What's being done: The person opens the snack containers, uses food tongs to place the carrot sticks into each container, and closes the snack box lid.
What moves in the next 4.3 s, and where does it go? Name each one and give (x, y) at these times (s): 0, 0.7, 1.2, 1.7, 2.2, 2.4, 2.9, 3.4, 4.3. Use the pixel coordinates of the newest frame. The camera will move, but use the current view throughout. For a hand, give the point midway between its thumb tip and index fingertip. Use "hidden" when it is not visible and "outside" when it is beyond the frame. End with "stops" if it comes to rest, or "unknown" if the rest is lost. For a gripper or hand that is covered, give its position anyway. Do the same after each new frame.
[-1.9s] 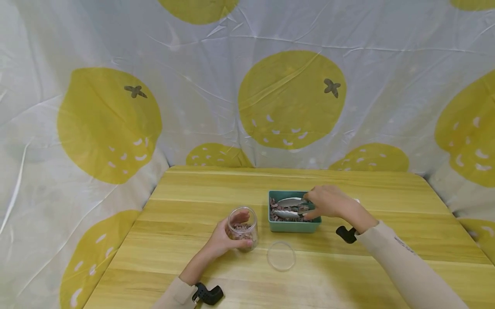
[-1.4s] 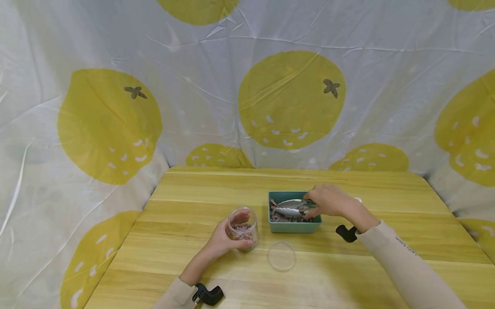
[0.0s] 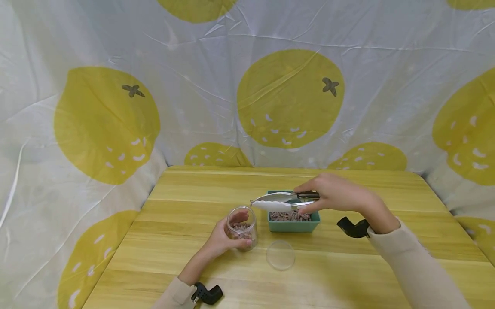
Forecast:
metal tongs with white tips: (308, 201) (290, 206) (297, 203) (319, 200) (311, 206) (309, 206) (307, 207) (308, 207) (311, 205)
right hand: (290, 204) (273, 213) (281, 203) (303, 202) (298, 209) (300, 214) (301, 216) (302, 215) (298, 210)

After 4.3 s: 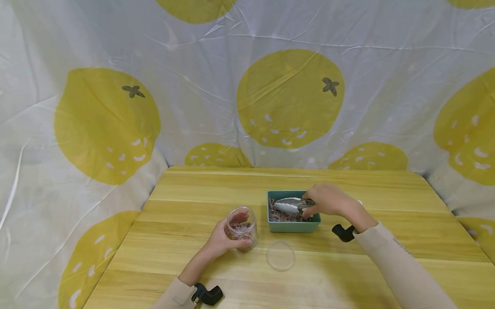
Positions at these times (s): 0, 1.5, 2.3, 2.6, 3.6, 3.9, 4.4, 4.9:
metal tongs with white tips: (312, 205) (294, 205) (286, 207) (289, 206) (314, 206) (313, 207) (309, 206) (308, 207)
right hand: (298, 210) (277, 210) (268, 213) (271, 208) (302, 208) (302, 212) stops

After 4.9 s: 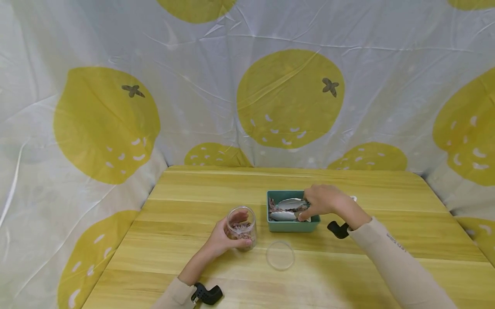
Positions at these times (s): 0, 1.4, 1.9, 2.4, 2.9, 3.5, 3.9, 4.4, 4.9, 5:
metal tongs with white tips: (308, 208) (310, 209) (317, 203) (320, 198) (322, 195) (313, 189) (295, 196) (284, 204) stops
bunch of brownish food sticks: hidden hidden (278, 206) (277, 201) (275, 200) (261, 197) (243, 208) (236, 218) (239, 221) (240, 224)
right hand: (303, 215) (296, 212) (302, 207) (306, 201) (305, 198) (295, 192) (277, 200) (266, 210) stops

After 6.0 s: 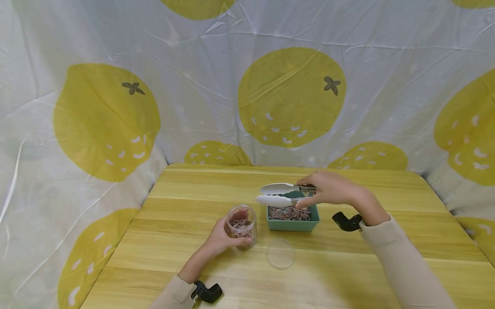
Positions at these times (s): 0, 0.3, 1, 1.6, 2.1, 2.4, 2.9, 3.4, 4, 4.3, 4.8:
metal tongs with white tips: (307, 195) (315, 199) (309, 206) (307, 207) (305, 205) (305, 205) (304, 205) (305, 205) (306, 205) (308, 204) (315, 199)
right hand: (291, 196) (301, 201) (302, 215) (299, 215) (298, 215) (297, 216) (297, 214) (298, 213) (299, 212) (297, 211) (301, 203)

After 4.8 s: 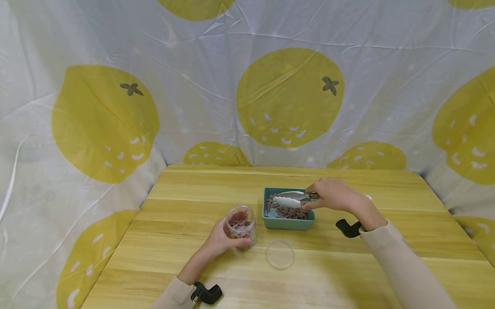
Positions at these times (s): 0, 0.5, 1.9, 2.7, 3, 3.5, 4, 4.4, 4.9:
metal tongs with white tips: (314, 199) (318, 195) (288, 207) (293, 206) (304, 201) (336, 195) (364, 198) (377, 209) (382, 216)
bunch of brownish food sticks: (271, 200) (268, 191) (239, 216) hidden hidden hidden hidden hidden hidden
right hand: (300, 203) (300, 198) (271, 215) (274, 207) (288, 199) (317, 190) (351, 188) (366, 201) (373, 207)

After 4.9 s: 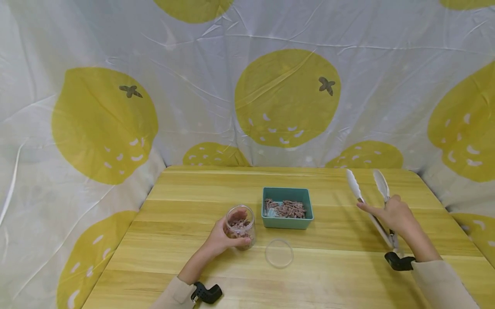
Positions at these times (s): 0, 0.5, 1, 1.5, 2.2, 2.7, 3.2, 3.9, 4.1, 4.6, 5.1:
right hand: (371, 205) (373, 211) (371, 214) (369, 216) (369, 216) (379, 211) (356, 202) (290, 242) (279, 248) (271, 253) (271, 256)

